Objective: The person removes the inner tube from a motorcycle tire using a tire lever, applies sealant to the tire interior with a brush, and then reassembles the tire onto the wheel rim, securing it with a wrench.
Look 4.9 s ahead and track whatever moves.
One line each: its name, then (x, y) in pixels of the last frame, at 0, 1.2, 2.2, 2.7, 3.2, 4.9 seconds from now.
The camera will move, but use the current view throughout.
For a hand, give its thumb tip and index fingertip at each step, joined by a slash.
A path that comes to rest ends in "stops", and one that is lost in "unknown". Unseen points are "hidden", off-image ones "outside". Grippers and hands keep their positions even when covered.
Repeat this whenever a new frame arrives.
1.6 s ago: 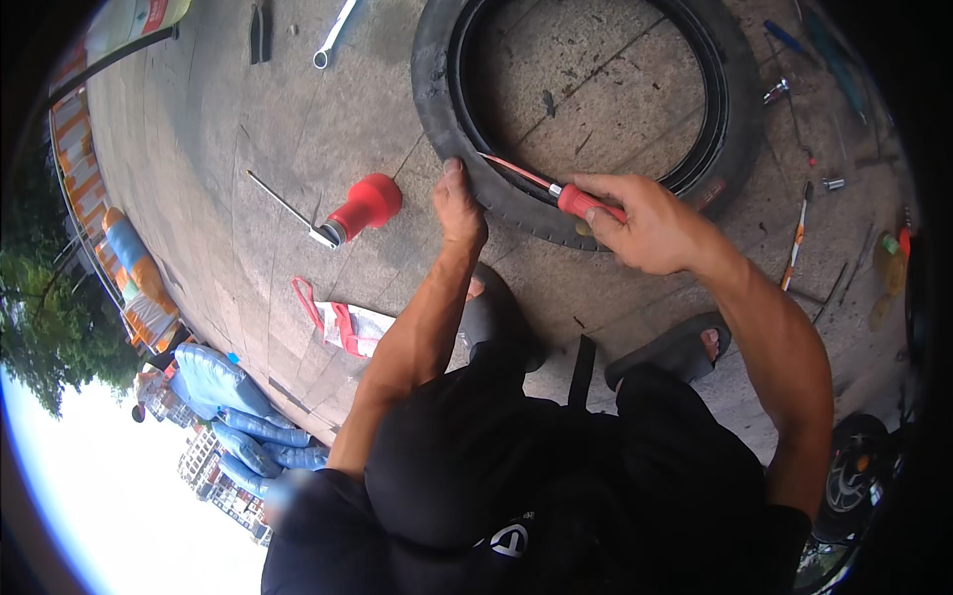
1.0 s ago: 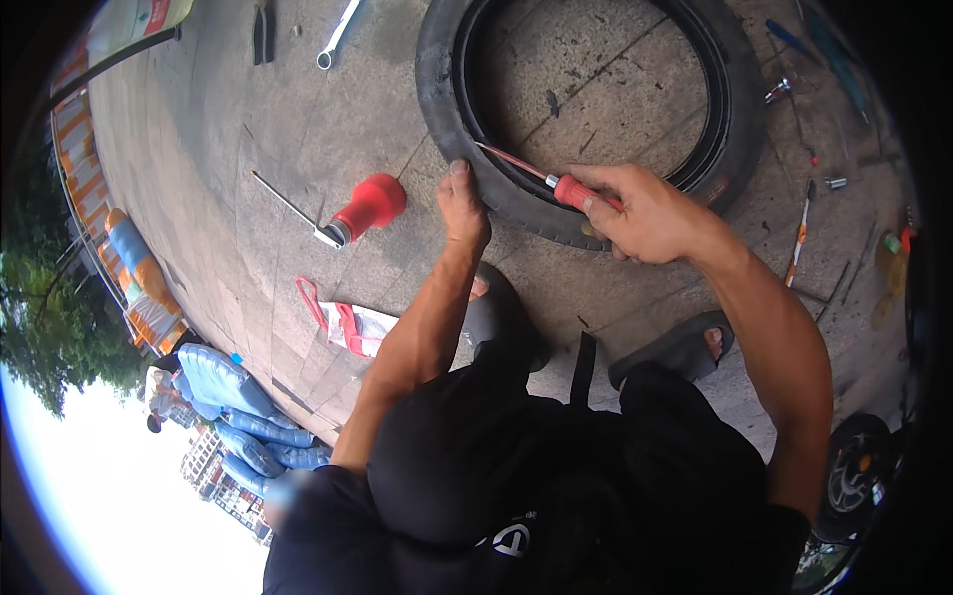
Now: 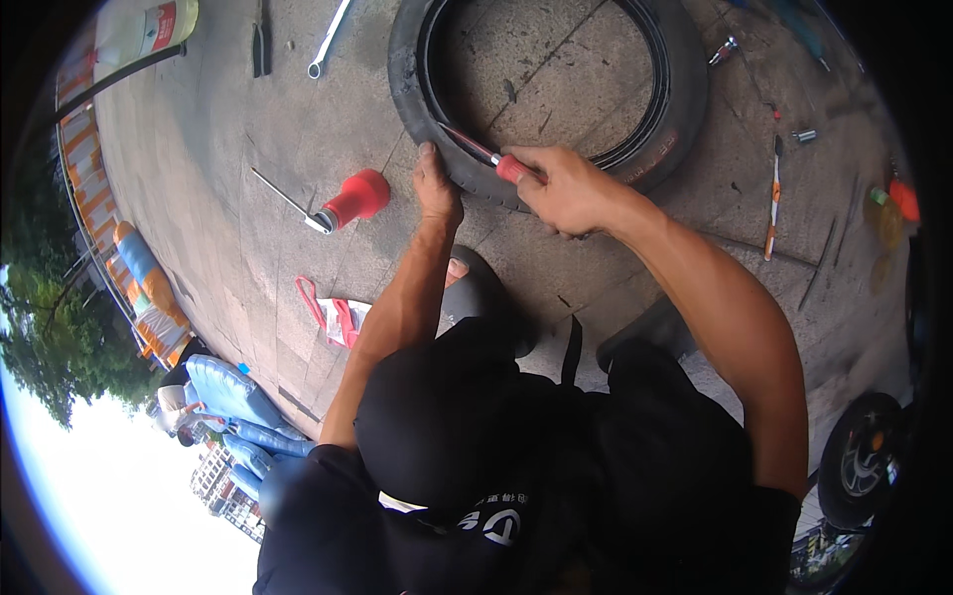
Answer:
red-handled screwdriver: (500, 162) (505, 171) (508, 161) (546, 179) (540, 174) (497, 137)
left hand: (417, 141)/(447, 143) (419, 142)/(447, 143) (425, 140)/(453, 147) (427, 140)/(457, 148) (428, 141)/(455, 149) (440, 144)/(460, 153)
right hand: (520, 185)/(504, 156) (522, 188)/(510, 169) (527, 177)/(516, 162) (573, 197)/(550, 180) (563, 189)/(543, 178) (515, 157)/(503, 147)

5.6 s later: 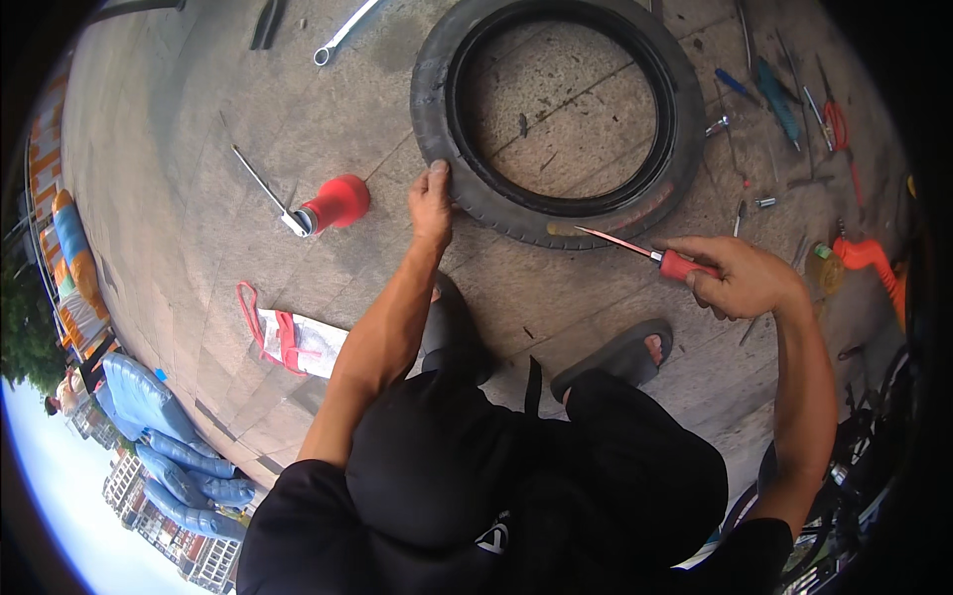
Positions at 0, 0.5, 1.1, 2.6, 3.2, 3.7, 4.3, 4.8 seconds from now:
black rubber tire: (557, 110) (558, 113) (558, 111) (561, 116) (528, 66) (584, 60) (602, 138) (610, 144)
red-handled screwdriver: (660, 259) (658, 246) (649, 260) (559, 194) (748, 173) (773, 231) (657, 257) (676, 187)
left hand: (438, 162)/(453, 171) (456, 175)/(456, 167) (456, 176)/(455, 165) (460, 174)/(459, 167) (415, 113)/(399, 85) (455, 201)/(393, 96) (470, 144)/(447, 83) (481, 165)/(455, 94)
right hand: (694, 279)/(661, 244) (687, 279)/(672, 241) (676, 289)/(663, 255) (588, 198)/(564, 187) (754, 209)/(744, 171) (770, 266)/(765, 227) (660, 314)/(669, 253) (672, 263)/(647, 209)

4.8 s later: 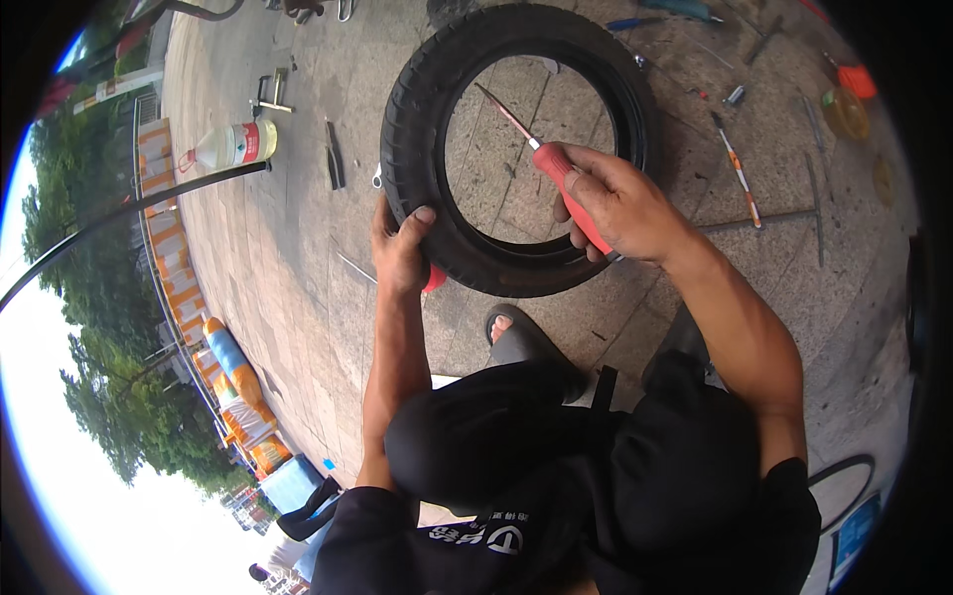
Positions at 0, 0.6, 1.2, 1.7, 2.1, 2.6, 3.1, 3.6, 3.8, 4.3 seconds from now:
black rubber tire: (521, 152) (527, 148) (532, 143) (532, 142) (528, 149) (549, 165) (530, 159) (542, 159) (534, 158) (436, 129)
red-handled screwdriver: (539, 149) (563, 158) (542, 215) (828, 342) (820, 321) (659, 138) (656, 186) (646, 134) (628, 224) (833, 332)
left hand: (426, 210)/(416, 179) (435, 218)/(418, 177) (437, 211)/(414, 168) (455, 200)/(425, 154) (483, 209)/(437, 152) (540, 258)/(461, 186) (493, 232)/(441, 184) (514, 244)/(451, 184) (497, 238)/(443, 185) (360, 200)/(336, 169)
right hand: (568, 200)/(546, 177) (603, 199)/(579, 172) (598, 253)/(568, 218) (809, 348)/(818, 346) (801, 336)/(814, 326) (652, 162)/(644, 156) (666, 223)/(665, 189) (648, 177)/(645, 152) (657, 254)/(647, 214) (816, 338)/(835, 336)

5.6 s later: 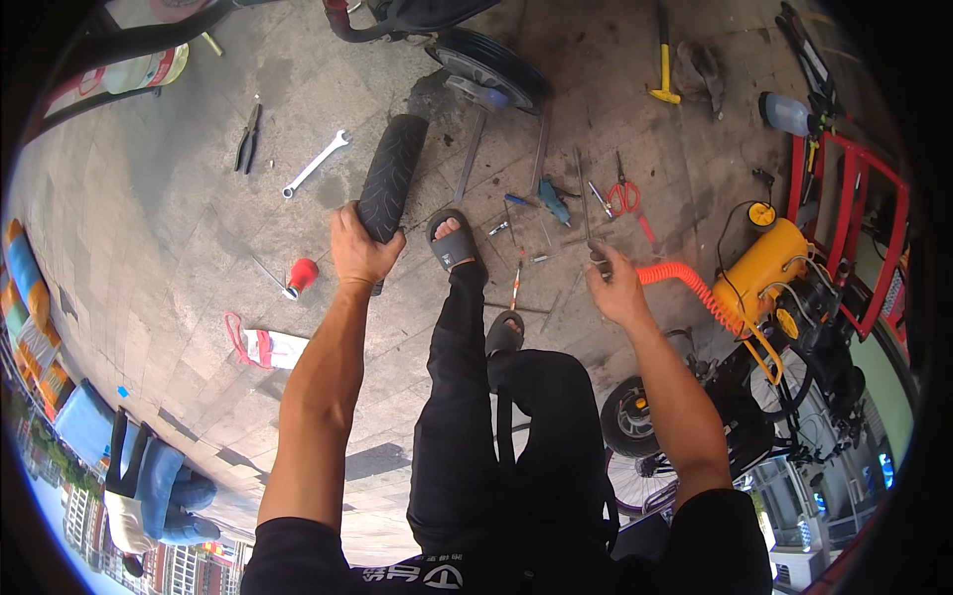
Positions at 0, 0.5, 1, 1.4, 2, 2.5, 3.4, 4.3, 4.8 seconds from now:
black rubber tire: (392, 178) (381, 169) (379, 182) (377, 177) (438, 130) (485, 123) (485, 126) (499, 131) (499, 134)
wheel rim with hub motor: (488, 73) (486, 72) (483, 74) (490, 78) (566, 108) (575, 84) (507, 96) (518, 116) (519, 117)
left hand: (393, 230)/(355, 201) (407, 213)/(357, 205) (405, 229)/(364, 226) (408, 216)/(365, 221) (483, 172)/(431, 183) (522, 155)/(487, 174) (532, 151)/(504, 172) (506, 132)/(481, 156) (505, 134)/(482, 157)
right hand: (588, 269)/(592, 244) (526, 99)/(543, 60) (497, 89)/(500, 43) (514, 91)/(510, 50) (611, 125)/(594, 82) (625, 106)/(608, 61) (514, 107)/(525, 72) (525, 106)/(522, 87) (517, 104)/(515, 87)

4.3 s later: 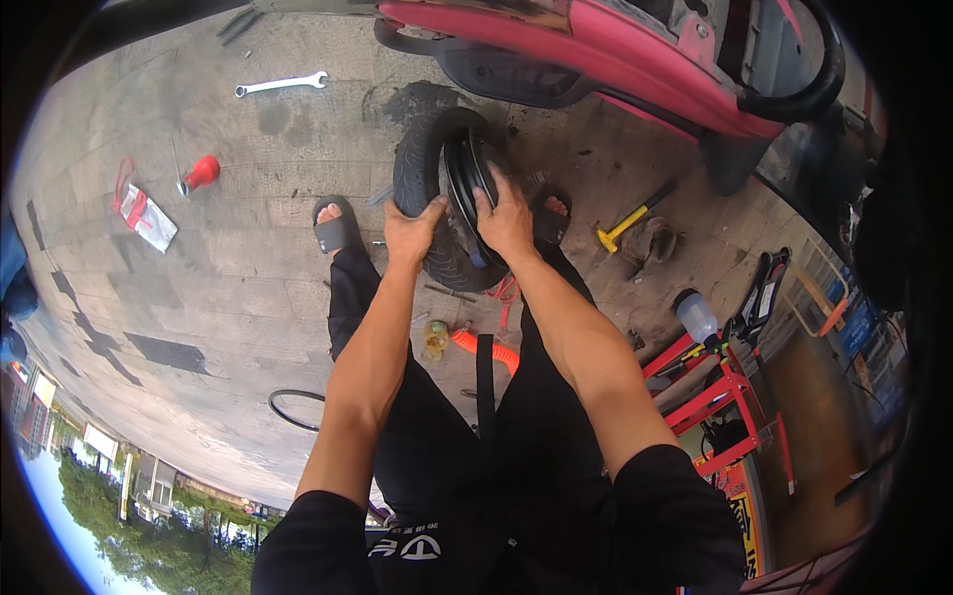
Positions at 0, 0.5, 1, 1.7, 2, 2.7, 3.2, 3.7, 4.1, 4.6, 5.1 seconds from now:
black rubber tire: (442, 190) (440, 191) (439, 191) (444, 192) (440, 193) (455, 196) (454, 196) (470, 194) (467, 189) (472, 188) (461, 191)
wheel rim with hub motor: (469, 184) (469, 185) (467, 180) (506, 186) (504, 183) (509, 181) (516, 178) (511, 186) (509, 176) (508, 179) (492, 178)
left hand: (445, 200)/(411, 195) (444, 199)/(412, 195) (443, 208)/(408, 204) (487, 263)/(407, 219) (483, 257)/(401, 218) (473, 247)/(403, 224) (479, 245)/(408, 221) (492, 236)/(444, 222) (485, 224)/(440, 212) (490, 221)/(453, 213) (455, 220)/(439, 212)
right hand: (479, 190)/(493, 169) (476, 181)/(488, 163) (464, 212)/(493, 172) (517, 221)/(553, 174) (515, 224)/(553, 180) (518, 227)/(550, 186) (518, 222)/(553, 183) (517, 235)/(553, 187) (515, 216)/(541, 172) (513, 198)/(549, 173) (462, 201)/(488, 173)

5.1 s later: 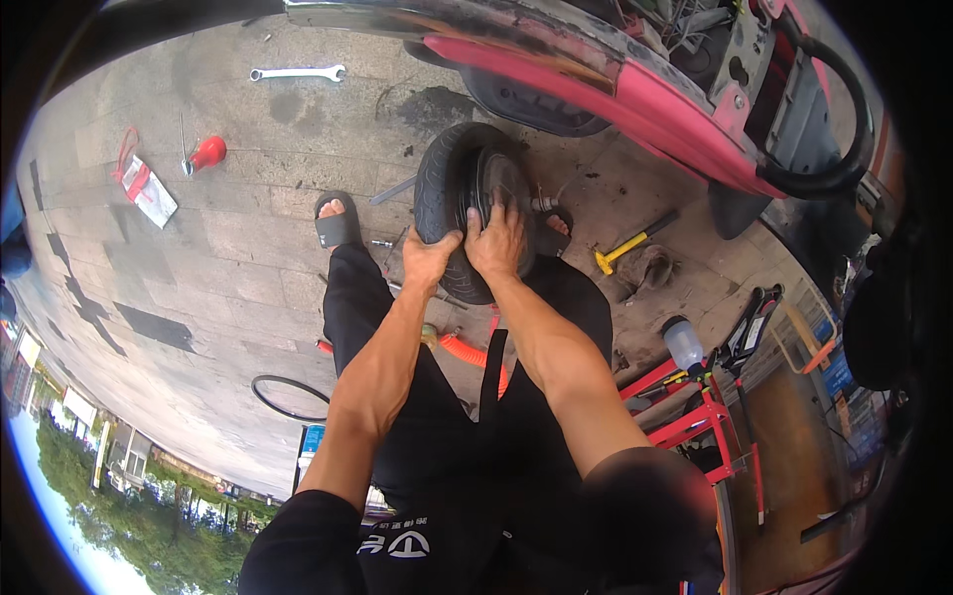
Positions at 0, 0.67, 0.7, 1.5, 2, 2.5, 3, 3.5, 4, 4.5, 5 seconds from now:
black rubber tire: (468, 204) (476, 206) (479, 206) (547, 182) (570, 164) (471, 138) (485, 150) (499, 147) (519, 153) (530, 147) (506, 170)
wheel rim with hub motor: (499, 193) (507, 203) (507, 202) (534, 147) (553, 190) (529, 181) (524, 183) (519, 185) (541, 182) (541, 171) (526, 194)
flat steel tire lever: hidden hidden hidden (484, 220) (484, 220) (484, 220) (484, 220) (484, 220) (500, 208) (532, 235) (545, 211)
left hand: (458, 232)/(443, 221) (464, 231)/(448, 225) (471, 231)/(454, 226) (540, 159)/(525, 180) (551, 179)/(544, 124) (554, 155)/(551, 102) (551, 137)/(544, 85) (552, 133)/(547, 93) (512, 152)/(551, 124) (506, 142)/(545, 97) (513, 175)/(557, 143)
right hand: (467, 214)/(496, 188) (455, 282)/(483, 234) (457, 290)/(488, 238) (572, 230)/(566, 167) (585, 195)/(607, 147) (442, 372)/(460, 363) (424, 380)/(438, 370) (438, 278)/(447, 271) (460, 212)/(467, 217) (523, 249)/(540, 236) (546, 237)/(548, 218)

